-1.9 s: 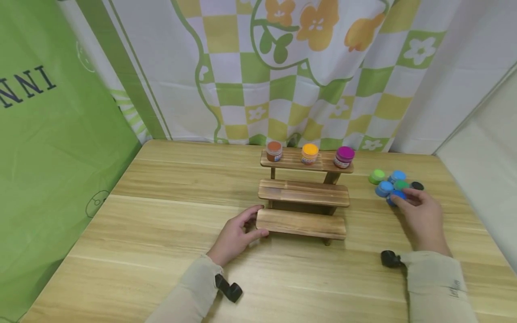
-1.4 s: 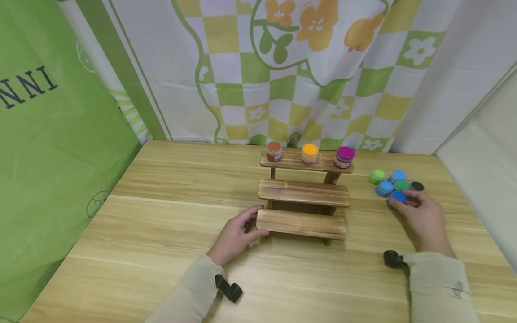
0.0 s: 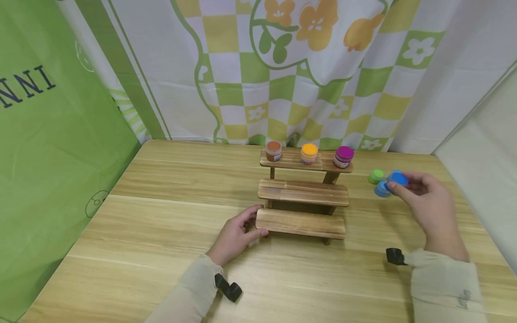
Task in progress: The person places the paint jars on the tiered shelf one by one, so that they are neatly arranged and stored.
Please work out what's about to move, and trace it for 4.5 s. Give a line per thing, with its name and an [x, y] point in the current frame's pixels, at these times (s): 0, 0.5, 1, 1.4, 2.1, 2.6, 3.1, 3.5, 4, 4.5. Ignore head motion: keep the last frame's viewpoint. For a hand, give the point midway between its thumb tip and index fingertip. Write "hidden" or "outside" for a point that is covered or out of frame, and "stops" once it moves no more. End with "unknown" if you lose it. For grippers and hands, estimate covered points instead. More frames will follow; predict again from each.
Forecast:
dark blue paint jar: [397, 182] [387, 179] [372, 182] [355, 184] [331, 191] [316, 192] [299, 190] [285, 189] [276, 187] [272, 185]
right hand: [396, 180] [387, 177] [371, 180] [354, 183] [332, 190] [317, 191] [301, 189] [287, 188] [278, 185] [275, 184]

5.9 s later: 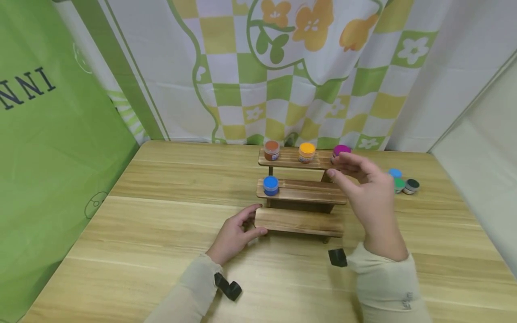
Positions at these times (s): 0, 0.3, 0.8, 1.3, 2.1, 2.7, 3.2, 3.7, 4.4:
light blue paint jar: [378, 186] [378, 186] [378, 186] [378, 186] [380, 188] [378, 189] [380, 186] [381, 175] [380, 168]
right hand: [336, 163] [359, 156] [379, 157] [384, 169] [382, 178] [378, 183] [379, 180] [380, 171] [379, 164]

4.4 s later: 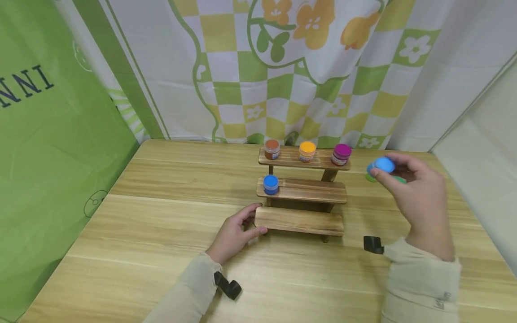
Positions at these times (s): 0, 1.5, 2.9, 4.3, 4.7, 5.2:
light blue paint jar: [381, 167] [327, 178] [306, 185] stops
right hand: [380, 163] [326, 176] [306, 183] [342, 184] [355, 181] [370, 177]

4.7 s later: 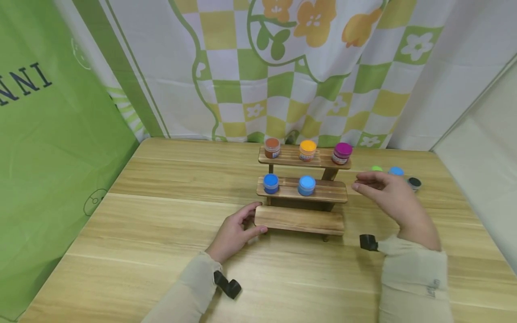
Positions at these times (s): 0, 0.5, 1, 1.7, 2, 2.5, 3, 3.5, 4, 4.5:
black paint jar: [414, 184] [414, 184] [414, 184] [414, 184] [415, 184] [415, 184] [414, 184] [418, 184] [417, 181] [406, 170]
right hand: [356, 180] [370, 176] [390, 177] [415, 180] [415, 180] [417, 181] [415, 181] [420, 181] [422, 177] [412, 168]

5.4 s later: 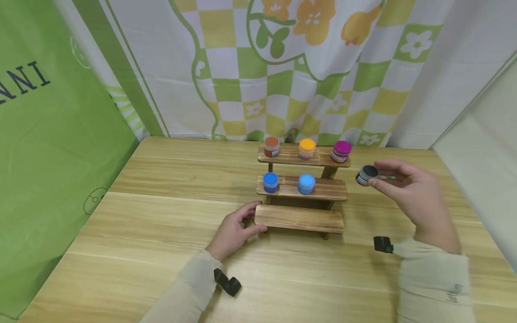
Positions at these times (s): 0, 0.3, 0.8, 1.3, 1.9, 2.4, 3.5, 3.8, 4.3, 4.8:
black paint jar: [367, 175] [355, 179] [343, 184] [340, 184] stops
right hand: [373, 173] [361, 176] [349, 181] [345, 183] [344, 184] [353, 179] [392, 163] [396, 167] [399, 173] [398, 177]

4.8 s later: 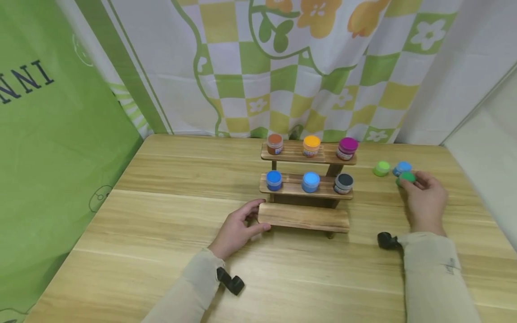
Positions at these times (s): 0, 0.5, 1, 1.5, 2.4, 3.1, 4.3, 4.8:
dark green paint jar: [406, 179] [407, 179] [407, 177] [404, 167] [381, 159] [340, 175] [276, 210] [272, 213]
right hand: [407, 175] [408, 174] [409, 172] [407, 162] [384, 157] [344, 176] [278, 210] [274, 212]

